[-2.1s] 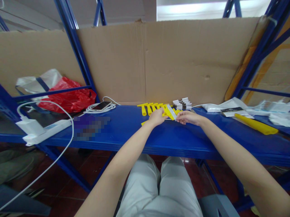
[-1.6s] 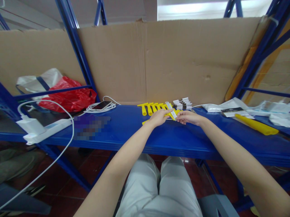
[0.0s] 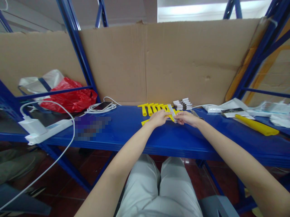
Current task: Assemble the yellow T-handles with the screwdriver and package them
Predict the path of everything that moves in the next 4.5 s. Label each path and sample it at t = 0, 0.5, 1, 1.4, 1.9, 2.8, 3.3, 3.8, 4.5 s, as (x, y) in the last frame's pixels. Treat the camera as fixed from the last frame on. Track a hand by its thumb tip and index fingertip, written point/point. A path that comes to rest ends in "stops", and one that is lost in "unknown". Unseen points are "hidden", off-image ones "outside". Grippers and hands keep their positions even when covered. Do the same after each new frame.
metal scraper blade: (173, 113) (173, 114) (179, 119) (178, 116) (173, 114) (174, 116) stops
yellow plastic clamp plate: hidden hidden hidden hidden (180, 113) (182, 114) (185, 111) stops
left hand: (168, 116)/(172, 113) (169, 117)/(173, 114) (173, 121)/(178, 117) (172, 119)/(176, 115) (168, 117)/(172, 113) (169, 119)/(173, 115) stops
right hand: (171, 117)/(175, 119) (172, 119)/(176, 118) (172, 111)/(178, 114) (173, 110)/(178, 113) (184, 112)/(183, 114) (184, 116)/(184, 113) (189, 110)/(189, 111) (189, 108)/(188, 108) unknown

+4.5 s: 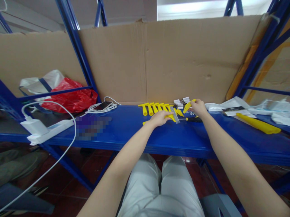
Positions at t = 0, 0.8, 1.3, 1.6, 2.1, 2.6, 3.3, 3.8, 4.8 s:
yellow plastic clamp plate: (186, 108) (183, 106) (179, 106) (177, 109) (172, 113) (172, 112) (172, 113) (172, 112) (173, 116)
left hand: (170, 118)/(174, 113) (168, 115)/(173, 112) (168, 116)/(169, 106) (168, 116)/(169, 105) (169, 117)/(168, 106) (169, 117)/(168, 107) (169, 116)/(169, 108) (169, 116)/(170, 113) (170, 118)/(172, 114)

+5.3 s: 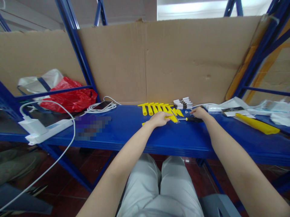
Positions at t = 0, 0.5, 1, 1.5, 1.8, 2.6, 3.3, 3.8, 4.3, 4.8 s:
right hand: (193, 114)/(189, 114) (189, 113)/(186, 112) (189, 114)/(185, 112) (187, 115)/(185, 115) (185, 116)/(186, 116) (174, 113)/(174, 114) (173, 114)/(173, 116) (173, 114)/(172, 116) (173, 113)/(171, 114) (173, 110)/(171, 107)

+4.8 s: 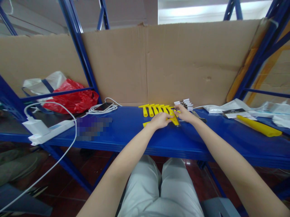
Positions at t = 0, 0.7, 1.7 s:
yellow plastic clamp plate: (175, 120) (172, 116) (171, 113)
left hand: (171, 121)/(173, 117) (169, 118)/(171, 115) (167, 115)/(169, 112)
right hand: (174, 111)/(172, 108) (170, 115)/(172, 114) (169, 114)/(170, 116)

